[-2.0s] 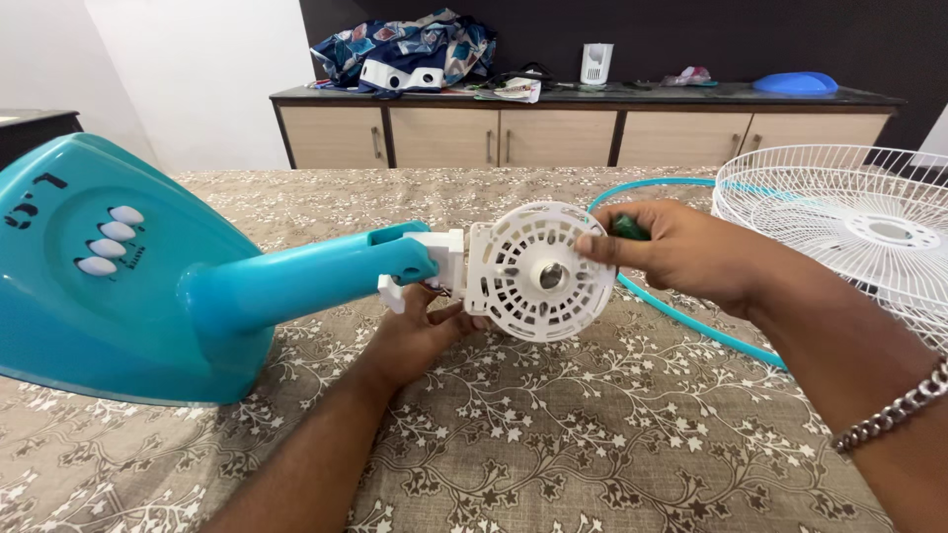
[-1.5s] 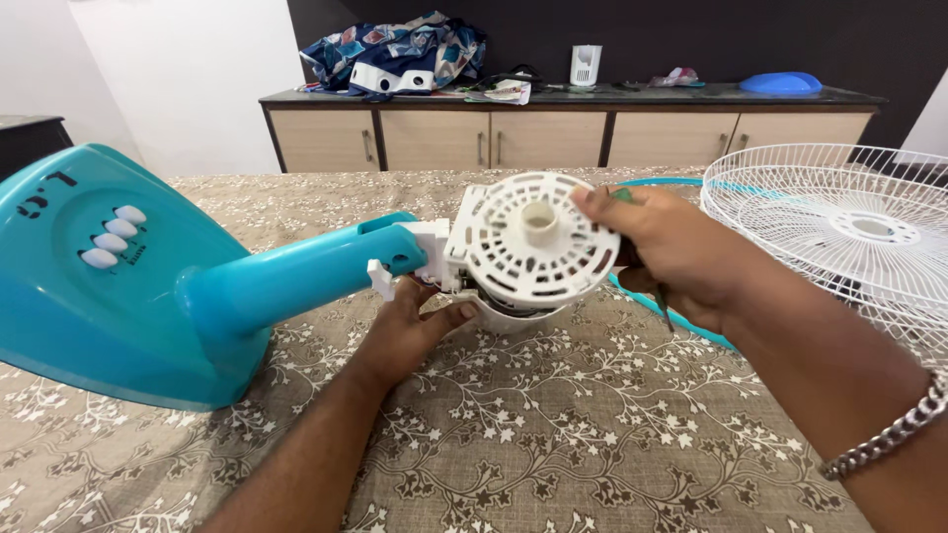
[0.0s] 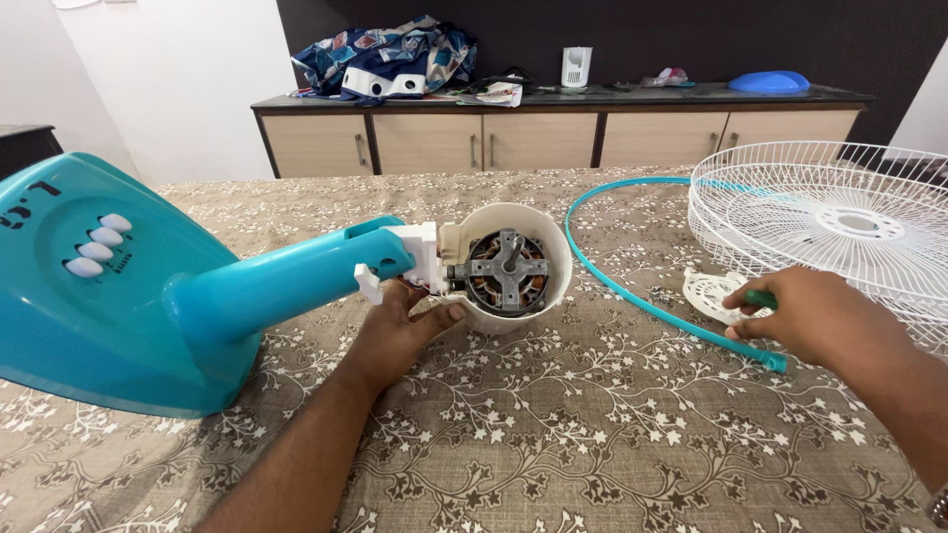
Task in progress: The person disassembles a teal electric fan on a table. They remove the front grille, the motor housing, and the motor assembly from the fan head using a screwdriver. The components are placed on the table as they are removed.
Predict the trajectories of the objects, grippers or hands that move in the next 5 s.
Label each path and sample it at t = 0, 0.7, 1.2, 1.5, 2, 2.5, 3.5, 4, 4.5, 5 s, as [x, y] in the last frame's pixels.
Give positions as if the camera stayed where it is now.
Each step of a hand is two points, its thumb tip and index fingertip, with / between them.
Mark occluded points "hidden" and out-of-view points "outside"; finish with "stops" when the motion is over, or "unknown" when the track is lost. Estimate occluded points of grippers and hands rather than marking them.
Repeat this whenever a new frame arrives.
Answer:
teal fan base and stand: [156, 293] [156, 289] [161, 293] [170, 288] [161, 290] [154, 286] [167, 250] [173, 266] [180, 267] [167, 266]
round white perforated motor cover: [718, 295] [713, 288] [779, 146] [870, 174] [862, 206] [846, 276] stops
green-handled screwdriver: [761, 299] [757, 289] [926, 135] outside [786, 187] [563, 282] [563, 309] [574, 300] [567, 305] [570, 307]
left hand: [455, 308]/[424, 281] [458, 306]/[425, 283] [457, 308]/[425, 279] [462, 310]/[423, 291] [459, 307]/[436, 271] [454, 292]/[427, 265] [270, 244]/[318, 226] [317, 256]/[347, 245] [318, 261]/[342, 253] [307, 255]/[331, 247]
right hand: [724, 337]/[734, 310] [711, 322]/[732, 309] [868, 178]/[843, 166] [883, 218]/[885, 217] [728, 249]/[751, 178] [504, 321]/[561, 195] [510, 335]/[540, 298] [521, 324]/[556, 290] [520, 325]/[546, 301] [516, 329]/[556, 273]

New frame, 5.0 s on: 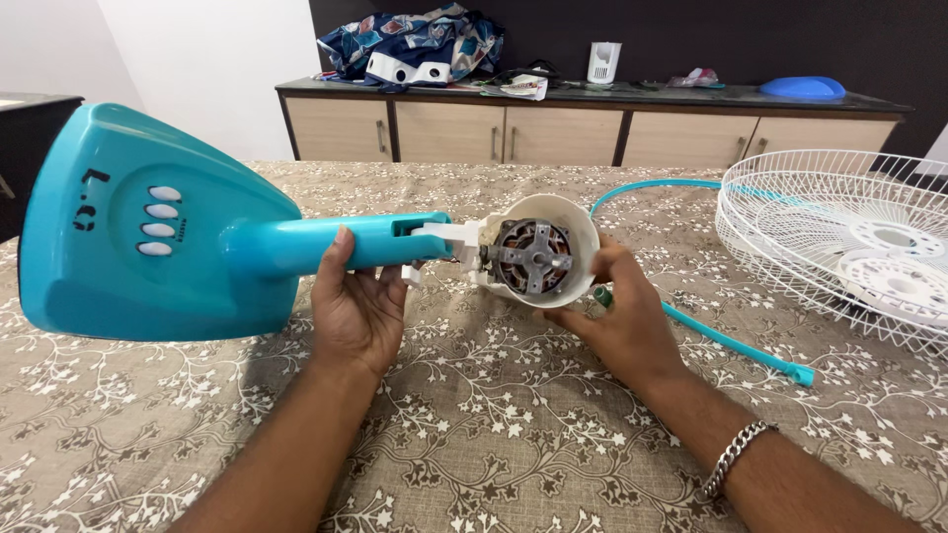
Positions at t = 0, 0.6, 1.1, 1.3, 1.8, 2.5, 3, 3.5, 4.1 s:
teal fan base and stand: [204, 237] [201, 234] [200, 223] [199, 215] [253, 161] [373, 171] [365, 174] [342, 185] [362, 187]
white cylindrical motor housing: [541, 250] [544, 245] [502, 274] [474, 289] [455, 350] [443, 355] [441, 348] [480, 323] [465, 321]
metal fan motor: [533, 256] [538, 254] [502, 266] [470, 285] [454, 335] hidden hidden [403, 322] hidden
green-handled screwdriver: [603, 299] [619, 290] [608, 321] [601, 324] [571, 327] [613, 315] [638, 308] stops
left hand: [340, 233]/[361, 227] [304, 230]/[361, 215] [258, 226]/[321, 208] [235, 228]/[306, 207] [282, 211]/[353, 202] [332, 226]/[354, 205] [346, 239]/[345, 207] [327, 237]/[378, 232] [323, 234]/[388, 234]
right hand: [542, 320]/[586, 265] [625, 227]/[587, 258] [623, 240]/[577, 281] [611, 246]/[551, 274] [544, 320]/[521, 266] [582, 295]/[576, 288] [532, 419]/[517, 260] [524, 384]/[521, 261] [530, 384]/[524, 236]

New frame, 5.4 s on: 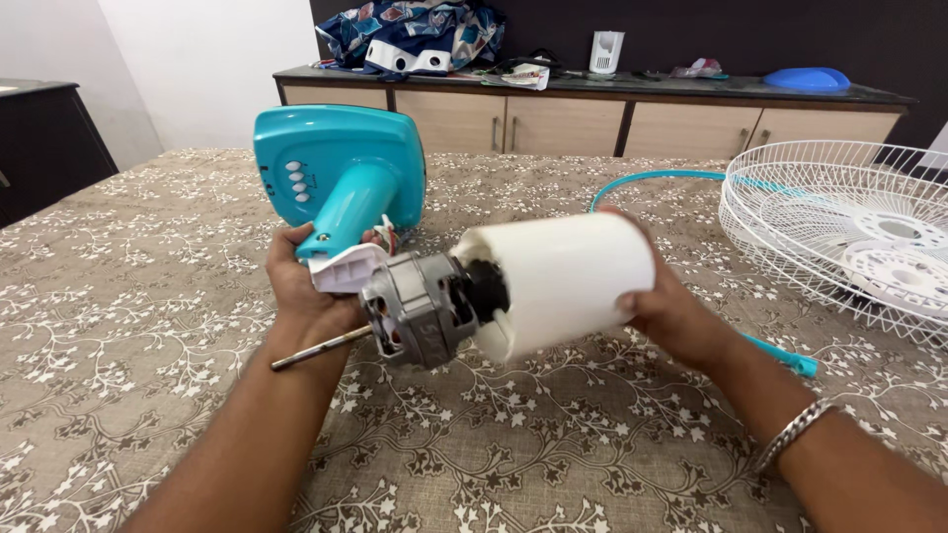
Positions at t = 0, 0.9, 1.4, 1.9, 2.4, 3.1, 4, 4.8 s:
teal fan base and stand: [344, 178] [252, 176] [254, 177] [246, 182] [216, 195] [192, 247] [229, 219] [226, 225]
metal fan motor: [422, 308] [449, 302] [447, 300] [445, 300] [444, 304] [506, 259] [528, 279] [533, 274]
green-handled screwdriver: [640, 304] [640, 304] [640, 304] [640, 304] [604, 289] [594, 267] [588, 262] [600, 253]
left hand: [306, 224]/[358, 213] [309, 239]/[287, 221] [305, 233]/[330, 235] [302, 227]/[342, 236] [294, 226]/[326, 238] [363, 240]/[378, 237] [341, 231]/[393, 247] [361, 244]/[373, 245]

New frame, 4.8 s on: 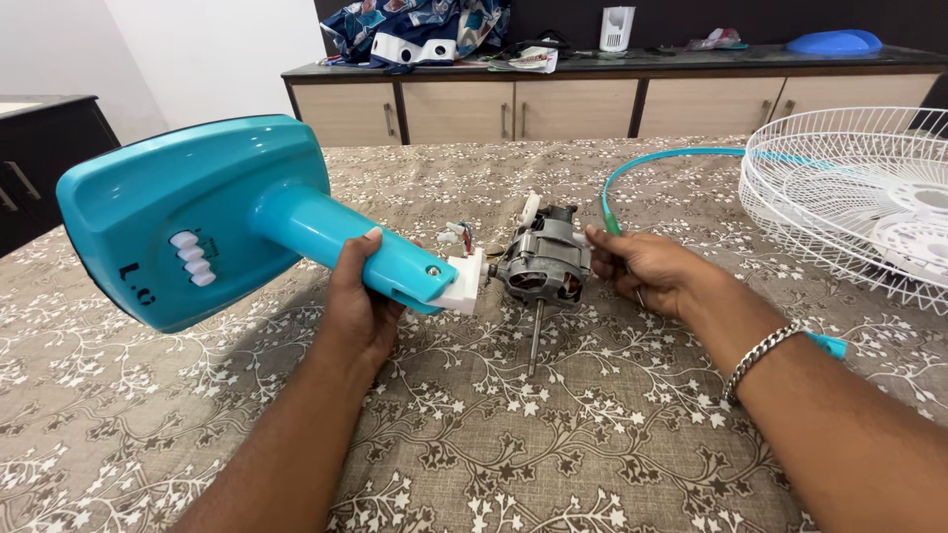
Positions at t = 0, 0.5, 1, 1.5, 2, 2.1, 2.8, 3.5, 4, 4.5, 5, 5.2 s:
teal fan base and stand: [240, 222] [252, 236] [240, 227] [238, 225] [238, 234] [236, 236] [232, 224] [218, 222] [216, 230] [206, 238] stops
metal fan motor: [548, 261] [546, 255] [547, 261] [537, 264] [536, 253] [535, 250] [535, 264] [528, 255] [525, 247] [519, 228] [512, 221] [517, 234]
green-handled screwdriver: [616, 237] [641, 229] [628, 236] [635, 237] [627, 237] [626, 229] [623, 229] [613, 240] [604, 231] [600, 238] [597, 246] [593, 246]
left hand: [372, 236]/[386, 237] [358, 233]/[379, 236] [357, 232]/[378, 235] [348, 233]/[373, 236] [345, 232]/[376, 236] [344, 233]/[373, 237] [345, 231]/[366, 232] [330, 227]/[359, 222] [322, 225]/[347, 222] [314, 220]/[342, 215] stops
right hand: [593, 228]/[596, 251] [601, 239]/[600, 233] [607, 226]/[597, 248] [601, 255]/[596, 239] [591, 247]/[594, 229] [593, 241]/[591, 225] [596, 242]/[594, 248] [586, 260]/[579, 249] [580, 234]/[575, 254] [582, 235]/[569, 262] [568, 265]/[565, 248] [567, 256]/[562, 261]

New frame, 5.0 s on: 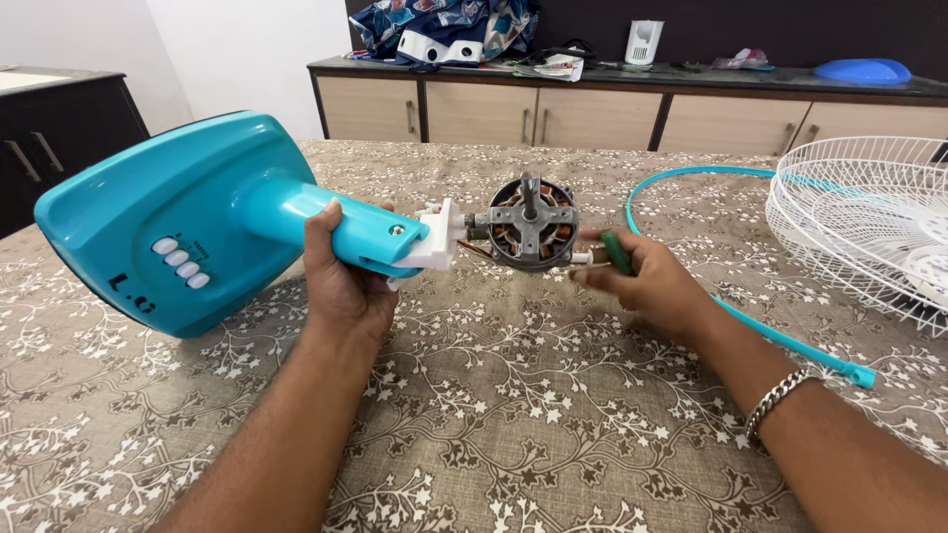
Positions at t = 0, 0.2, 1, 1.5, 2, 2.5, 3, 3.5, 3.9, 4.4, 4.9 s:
teal fan base and stand: [219, 219] [225, 216] [224, 217] [227, 219] [238, 212] [240, 220] [211, 192] [215, 217] [207, 216] [211, 224] [216, 194]
metal fan motor: [532, 224] [536, 236] [536, 236] [535, 244] [538, 252] [534, 246] [536, 238] [529, 226] [526, 231] [520, 230] [536, 241]
green-handled screwdriver: [616, 253] [612, 253] [624, 256] [612, 254] [621, 259] [622, 259] [622, 306] [622, 266] [601, 270] [605, 270] [626, 255]
left hand: [330, 206]/[366, 206] [336, 207]/[364, 205] [335, 209]/[358, 206] [340, 211]/[361, 209] [342, 211]/[362, 209] [336, 214]/[358, 212] [319, 206]/[345, 194] [317, 206]/[352, 201] [322, 209]/[345, 203] [317, 207]/[344, 204] [322, 207]/[341, 197]
right hand: [585, 271]/[582, 254] [584, 262]/[578, 267] [594, 274]/[586, 261] [589, 265]/[582, 264] [590, 280]/[588, 263] [591, 274]/[592, 250] [593, 238]/[588, 281] [584, 272]/[594, 251] [570, 272]/[587, 286] [573, 279]/[574, 264] [596, 242]/[588, 286]

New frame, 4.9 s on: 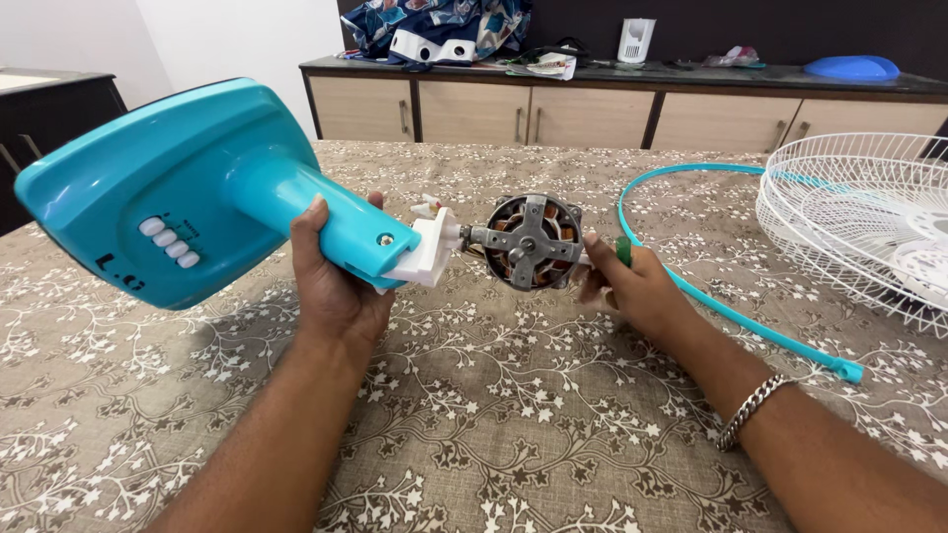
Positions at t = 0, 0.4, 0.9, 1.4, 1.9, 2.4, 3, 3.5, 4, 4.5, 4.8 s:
teal fan base and stand: [210, 195] [206, 199] [198, 147] [182, 148] [194, 154] [194, 157] [201, 150] [185, 207] [202, 193] [227, 226] [222, 225]
metal fan motor: [533, 241] [532, 238] [536, 271] [537, 267] [549, 268] [542, 277] [533, 280] [524, 247] [543, 239] [569, 202] [562, 209]
green-handled screwdriver: [624, 255] [605, 265] [619, 249] [638, 251] [645, 247] [630, 252] [625, 249] [608, 249] [582, 216] [619, 156] [614, 176]
left hand: [318, 208]/[337, 198] [315, 207]/[337, 195] [322, 207]/[341, 179] [325, 204]/[339, 175] [363, 209]/[350, 173] [349, 208]/[359, 186] [328, 184]/[357, 182] [319, 192]/[346, 191] [323, 184]/[359, 186] [347, 197]/[381, 198] [336, 194]/[392, 199]
right hand: [593, 242]/[585, 286] [580, 263]/[588, 247] [587, 244]/[594, 280] [600, 242]/[589, 258] [611, 234]/[591, 237] [591, 249]/[585, 263] [599, 245]/[578, 260] [582, 261]/[582, 245] [509, 285]/[565, 210] [552, 248]/[599, 163] [544, 261]/[588, 179]

